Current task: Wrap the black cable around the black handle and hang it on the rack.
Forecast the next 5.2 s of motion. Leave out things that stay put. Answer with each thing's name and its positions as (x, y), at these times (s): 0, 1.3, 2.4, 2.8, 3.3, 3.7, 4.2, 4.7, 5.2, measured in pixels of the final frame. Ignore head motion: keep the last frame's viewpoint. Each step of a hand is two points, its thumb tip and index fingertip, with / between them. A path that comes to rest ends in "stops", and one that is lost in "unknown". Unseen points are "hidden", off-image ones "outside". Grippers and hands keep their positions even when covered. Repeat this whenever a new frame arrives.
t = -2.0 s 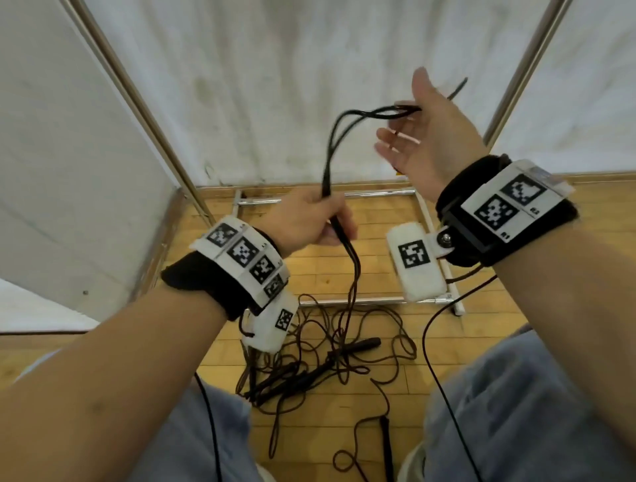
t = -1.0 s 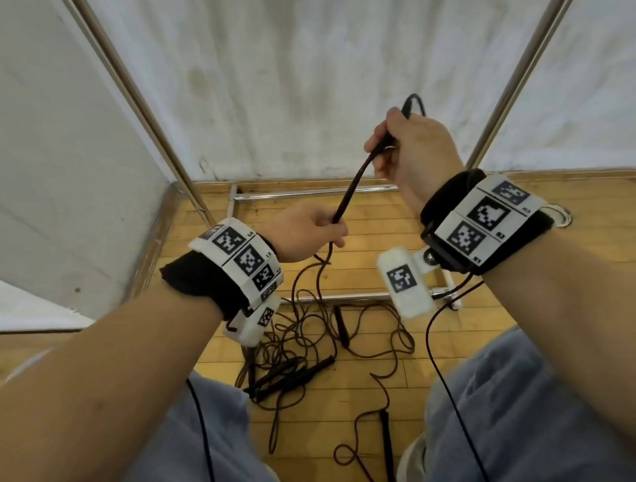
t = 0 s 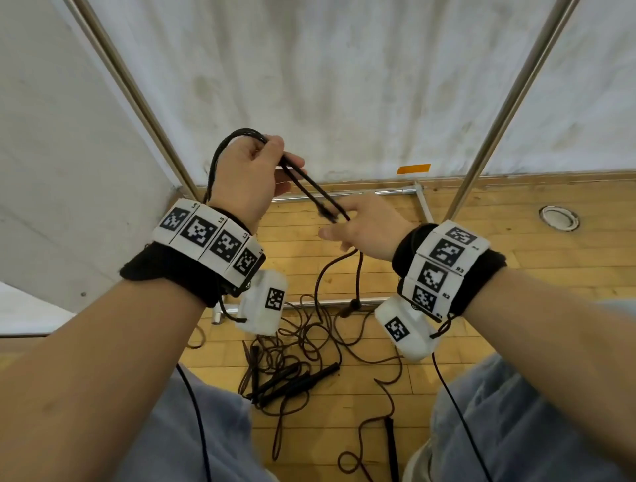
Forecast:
black jump rope with two handles: (323, 204) (348, 209) (262, 200) (314, 230) (297, 213) (276, 209) (316, 227) (297, 226) (319, 195)
left hand: (275, 136)/(284, 144) (358, 225)/(358, 235) (271, 124)/(266, 148) (352, 229)/(352, 227) (320, 173)/(321, 196) (304, 158)/(308, 175) (340, 216)/(338, 212) (330, 207)/(327, 217) (327, 226)/(324, 216)
right hand: (316, 228)/(316, 217) (398, 118)/(397, 137) (317, 232)/(320, 248) (374, 134)/(363, 149) (351, 188)/(337, 174) (313, 235)/(309, 245) (388, 144)/(368, 158) (331, 176)/(334, 197) (367, 132)/(379, 171)

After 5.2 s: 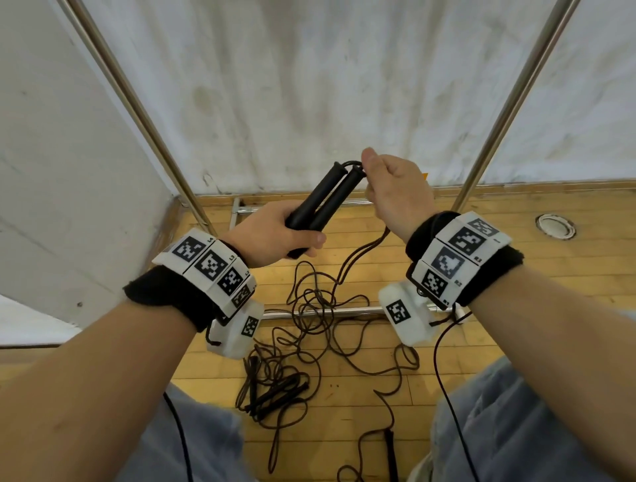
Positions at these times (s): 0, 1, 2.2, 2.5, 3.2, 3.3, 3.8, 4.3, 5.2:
black jump rope with two handles: (318, 207) (267, 159) (255, 186) (298, 229) (325, 202) (320, 193) (282, 180) (302, 213) (331, 241)
left hand: (326, 237)/(322, 227) (295, 160)/(289, 166) (266, 200)/(256, 199) (323, 258)/(287, 254) (320, 232)/(321, 227) (323, 222)/(316, 204) (291, 198)/(280, 189) (298, 228)/(291, 214) (317, 258)/(312, 244)
right hand: (365, 145)/(377, 183) (319, 213)/(307, 228) (332, 210)/(341, 224) (332, 192)/(339, 207) (351, 196)/(356, 208) (337, 196)/(343, 219) (306, 215)/(323, 251) (291, 230)/(302, 256) (338, 180)/(368, 206)

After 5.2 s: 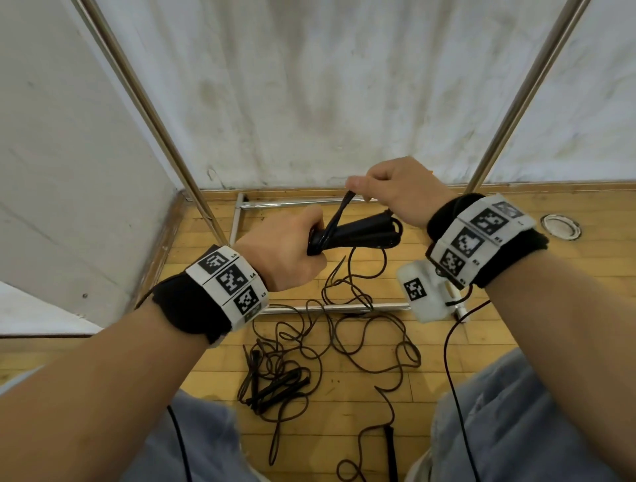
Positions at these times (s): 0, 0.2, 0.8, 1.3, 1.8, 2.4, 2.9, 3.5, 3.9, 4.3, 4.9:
black jump rope with two handles: (336, 237) (337, 219) (311, 176) (279, 167) (280, 194) (299, 226) (332, 245) (318, 183) (294, 159) (281, 191) (328, 238)
left hand: (321, 253)/(316, 239) (329, 241)/(321, 224) (314, 196)/(307, 186) (288, 185)/(281, 172) (280, 216)/(278, 208) (293, 230)/(290, 231) (329, 260)/(327, 250) (323, 198)/(317, 188) (300, 170)/(297, 159) (281, 203)/(274, 191) (335, 244)/(322, 239)
right hand: (344, 176)/(374, 202) (348, 177)/(366, 204) (323, 200)/(321, 220) (313, 221)/(319, 233) (326, 201)/(351, 231) (293, 235)/(306, 254) (335, 186)/(374, 205) (323, 191)/(338, 232) (323, 219)/(324, 241) (308, 215)/(326, 243) (323, 188)/(333, 210)

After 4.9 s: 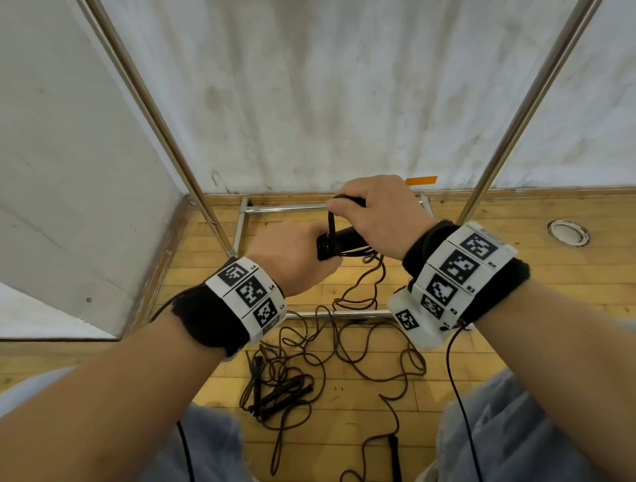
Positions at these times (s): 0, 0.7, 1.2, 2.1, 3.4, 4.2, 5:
black jump rope with two handles: (333, 244) (334, 231) (317, 172) (288, 181) (315, 187) (279, 176) (336, 245)
left hand: (339, 250)/(326, 245) (333, 245)/(339, 229) (321, 179)/(310, 172) (296, 191)/(284, 167) (326, 195)/(322, 192) (292, 180)/(280, 168) (359, 264)/(341, 245)
right hand: (328, 194)/(338, 216) (348, 194)/(370, 214) (331, 186)/(331, 228) (318, 212)/(344, 242) (335, 197)/(345, 243) (320, 221)/(323, 239) (329, 204)/(342, 225)

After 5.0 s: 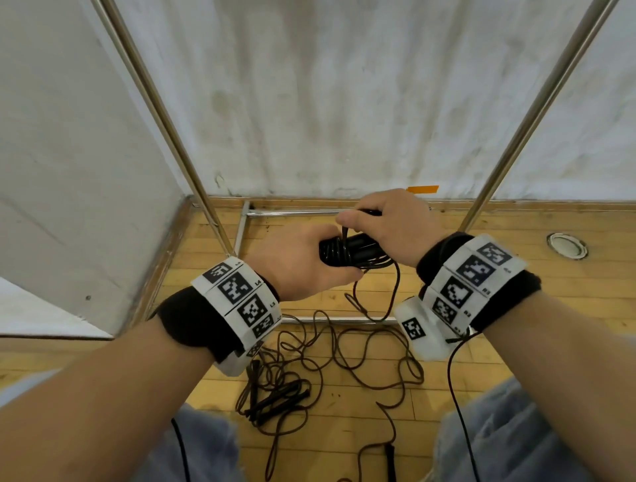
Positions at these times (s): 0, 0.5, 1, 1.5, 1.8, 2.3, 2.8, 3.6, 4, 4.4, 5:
black jump rope with two handles: (341, 250) (324, 194) (296, 197) (329, 259) (337, 254) (313, 192) (303, 196) (340, 240) (339, 216) (334, 211) (309, 233)
left hand: (363, 270)/(345, 251) (347, 208)/(333, 197) (310, 206)/(294, 181) (334, 270)/(339, 244) (358, 270)/(351, 235) (328, 185)/(323, 179) (310, 202)/(292, 188) (366, 258)/(347, 237) (361, 229)/(349, 209) (350, 223)/(331, 202) (316, 243)/(305, 227)
right hand: (335, 210)/(347, 231) (353, 201)/(339, 209) (325, 238)/(330, 250) (325, 228)/(342, 248) (332, 222)/(349, 240) (339, 194)/(333, 221) (325, 229)/(335, 247) (339, 194)/(353, 223) (353, 195)/(342, 203) (343, 231)/(332, 242) (326, 243)/(334, 258)

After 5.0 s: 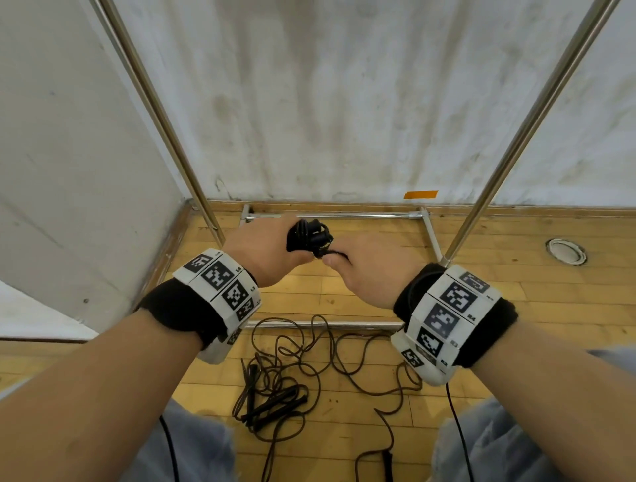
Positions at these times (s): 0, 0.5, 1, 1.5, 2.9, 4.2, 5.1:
black jump rope with two handles: (306, 238) (336, 243) (324, 205) (325, 213) (311, 216) (312, 238) (304, 234)
left hand: (313, 248)/(302, 231) (361, 260)/(349, 233) (346, 210)/(330, 203) (351, 220)/(322, 218) (337, 203)/(313, 198) (336, 201)/(327, 202) (320, 195)/(313, 201)
right hand: (323, 248)/(331, 263) (333, 209)/(345, 221) (339, 206)/(323, 218) (347, 228)/(336, 238) (330, 221)/(341, 243) (338, 207)/(329, 209) (328, 225)/(320, 224)

